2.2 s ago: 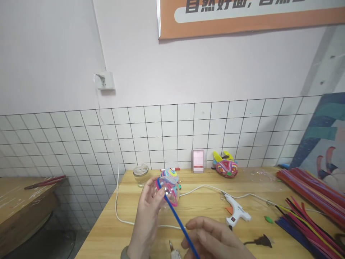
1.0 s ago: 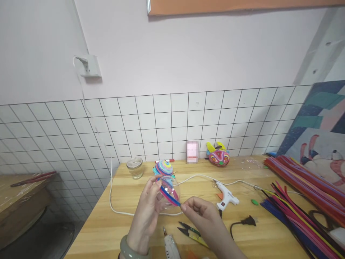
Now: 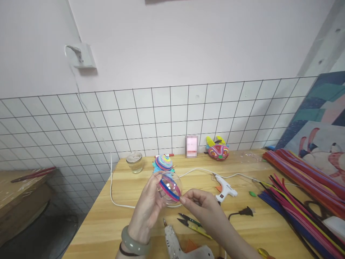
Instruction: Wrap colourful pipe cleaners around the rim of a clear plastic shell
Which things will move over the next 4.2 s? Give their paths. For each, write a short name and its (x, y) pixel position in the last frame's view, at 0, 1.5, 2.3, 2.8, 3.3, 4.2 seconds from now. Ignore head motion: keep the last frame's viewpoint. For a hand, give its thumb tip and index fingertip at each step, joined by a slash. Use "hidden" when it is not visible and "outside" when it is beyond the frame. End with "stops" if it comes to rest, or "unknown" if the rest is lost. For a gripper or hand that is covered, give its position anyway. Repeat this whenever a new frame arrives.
clear plastic shell with pink rim: (170, 190) (180, 185) (179, 186) (179, 192) (179, 194) (173, 183)
blue pipe cleaner: (169, 191) (177, 184) (178, 185) (175, 197) (173, 202) (178, 196)
left hand: (162, 173)/(168, 174) (187, 191)/(172, 166) (193, 195)/(173, 171) (193, 216)/(166, 177) (192, 227)/(166, 175) (174, 181)/(169, 167)
right hand: (179, 196)/(184, 207) (188, 193)/(188, 181) (192, 196)/(188, 183) (191, 207)/(189, 186) (192, 213)/(194, 188) (195, 201)/(189, 186)

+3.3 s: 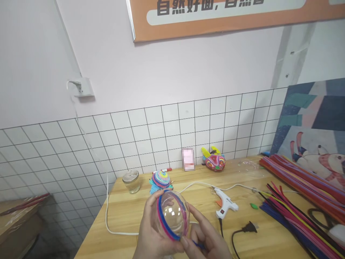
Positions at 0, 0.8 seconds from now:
clear plastic shell with pink rim: (172, 214) (166, 202)
blue pipe cleaner: (165, 224) (171, 216)
left hand: (183, 250)/(159, 194) (166, 200)/(163, 185)
right hand: (185, 234)/(187, 206) (188, 221)/(183, 204)

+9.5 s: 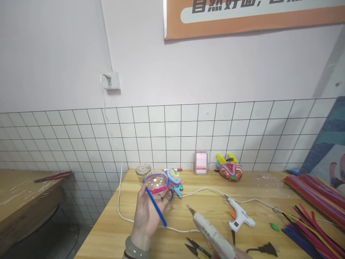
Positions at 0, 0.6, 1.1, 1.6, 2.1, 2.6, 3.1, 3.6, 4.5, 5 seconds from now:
clear plastic shell with pink rim: (157, 185) (161, 187) (178, 196) (184, 199) (188, 202) (190, 205) (191, 206) (194, 210) (198, 212) (198, 211)
blue pipe cleaner: (155, 205) (165, 198) (192, 218) (189, 210) (191, 214) (189, 216) (190, 216) (193, 216) (198, 212) (198, 213)
left hand: (147, 181)/(156, 174) (153, 179)/(161, 177) (178, 191)/(176, 183) (180, 194)/(184, 186) (180, 196)/(186, 188) (181, 196)/(186, 187) (179, 194)/(191, 193) (183, 192)/(197, 198) (185, 194)/(207, 210) (193, 205)/(193, 191)

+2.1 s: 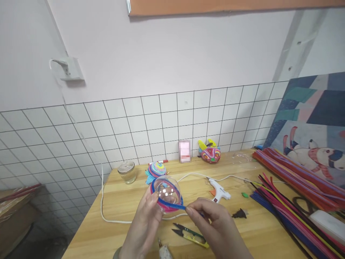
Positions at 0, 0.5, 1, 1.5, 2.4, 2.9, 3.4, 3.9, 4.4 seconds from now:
clear plastic shell with pink rim: (167, 194) (169, 197) (169, 198) (173, 201) (178, 201) (178, 200) (178, 198) (172, 195) (171, 192)
blue pipe cleaner: (170, 205) (168, 207) (168, 208) (172, 207) (178, 201) (178, 202) (178, 200) (174, 201) (174, 201)
left hand: (158, 190)/(165, 181) (159, 190)/(165, 179) (157, 189)/(170, 185) (162, 186)/(175, 188) (165, 186)/(186, 197) (172, 196)/(174, 182) (175, 199)/(171, 176) (171, 193)/(163, 175) (169, 190)/(162, 174)
right hand: (187, 207)/(189, 222) (185, 205)/(187, 216) (183, 207)/(189, 217) (183, 208)/(191, 214) (191, 207)/(189, 183) (189, 207)/(193, 185) (189, 206)/(194, 185) (187, 209)/(191, 199) (186, 209)/(183, 210)

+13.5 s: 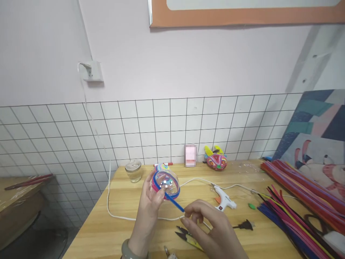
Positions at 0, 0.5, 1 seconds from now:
clear plastic shell with pink rim: (166, 184) (171, 187) (180, 192)
blue pipe cleaner: (169, 197) (173, 199) (181, 200)
left hand: (163, 184)/(156, 170) (169, 187)/(161, 172) (174, 186)/(178, 180)
right hand: (185, 216)/(186, 219) (193, 203)/(193, 214) (197, 200)/(196, 210)

